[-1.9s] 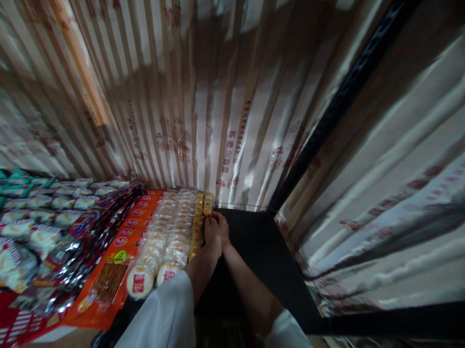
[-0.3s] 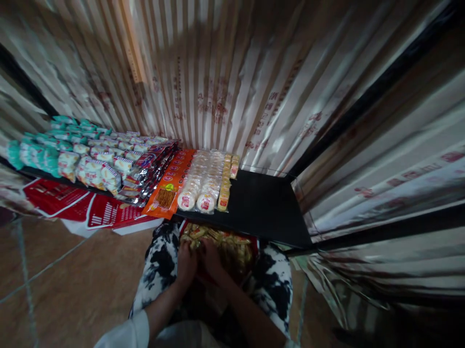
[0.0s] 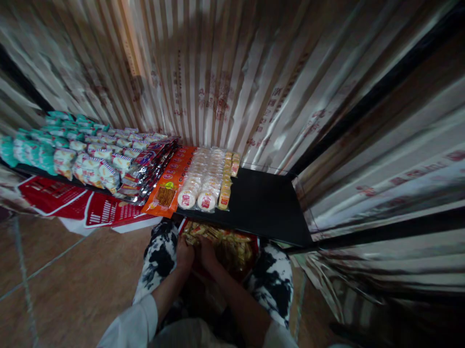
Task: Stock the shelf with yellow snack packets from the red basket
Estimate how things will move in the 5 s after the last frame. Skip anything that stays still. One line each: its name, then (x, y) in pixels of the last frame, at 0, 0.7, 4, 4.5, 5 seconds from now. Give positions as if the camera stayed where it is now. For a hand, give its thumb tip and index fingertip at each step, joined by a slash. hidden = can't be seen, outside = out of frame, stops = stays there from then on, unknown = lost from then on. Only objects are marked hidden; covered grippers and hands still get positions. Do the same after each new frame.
yellow snack packet: hidden (200, 243) (235, 173) stops
left hand: (188, 247)/(189, 235) (195, 246)/(198, 232) (242, 236)/(242, 225) unknown
right hand: (198, 246)/(191, 239) (212, 248)/(208, 243) unknown

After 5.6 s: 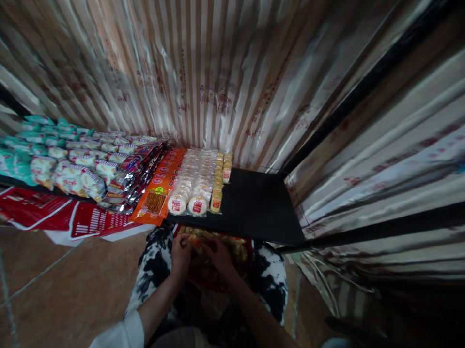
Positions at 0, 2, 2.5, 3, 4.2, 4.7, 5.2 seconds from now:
yellow snack packet: (196, 245) (228, 178) stops
left hand: (192, 239)/(189, 237) (232, 188)/(231, 183) unknown
right hand: (204, 245)/(203, 243) (232, 185)/(230, 180) unknown

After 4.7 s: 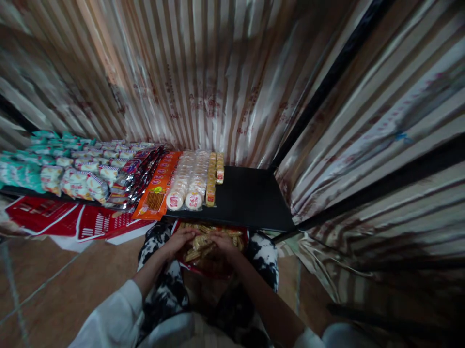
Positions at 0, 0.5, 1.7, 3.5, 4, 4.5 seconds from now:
yellow snack packet: hidden (220, 230) (228, 185) (220, 180) stops
left hand: (197, 236)/(201, 234) (215, 228)/(214, 224) (229, 198)/(229, 191) (205, 238)/(208, 234) (197, 237)/(198, 232) unknown

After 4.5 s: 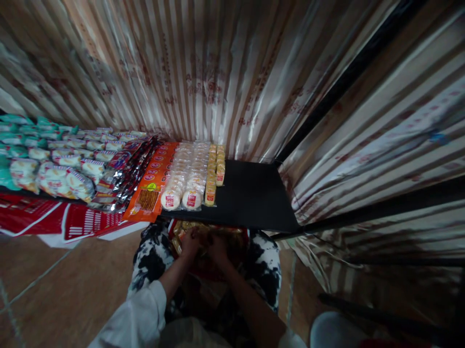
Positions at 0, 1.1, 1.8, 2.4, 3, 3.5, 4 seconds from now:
yellow snack packet: hidden (228, 194) (220, 182) stops
right hand: (206, 241)/(204, 236) (231, 197)/(230, 192) (225, 187)/(225, 179) (226, 189)/(226, 180) (214, 234)/(209, 230) (204, 261)/(198, 247) (211, 244)/(210, 237)

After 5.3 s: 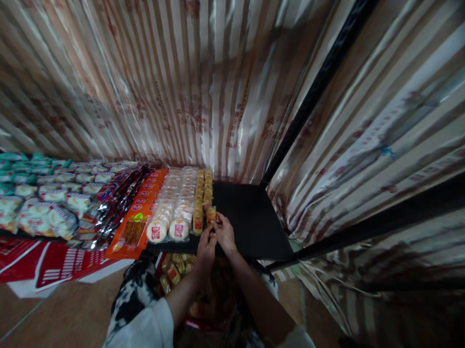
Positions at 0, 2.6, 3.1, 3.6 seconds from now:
yellow snack packet: hidden hidden (206, 268) (218, 241)
left hand: (215, 233)/(213, 225) (196, 271)/(195, 263) (201, 271)/(197, 266) (209, 256)/(206, 252)

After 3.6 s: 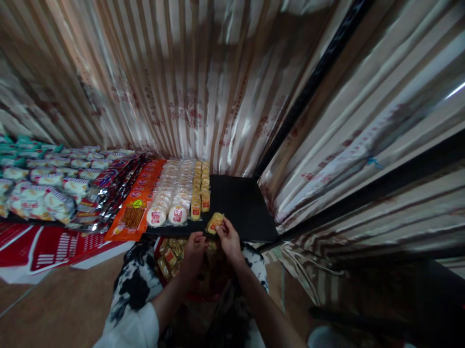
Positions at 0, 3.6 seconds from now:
yellow snack packet: (215, 224) (204, 210)
left hand: (207, 237)/(204, 235) (178, 262)/(184, 262)
right hand: (216, 226)/(218, 217) (199, 255)/(195, 251)

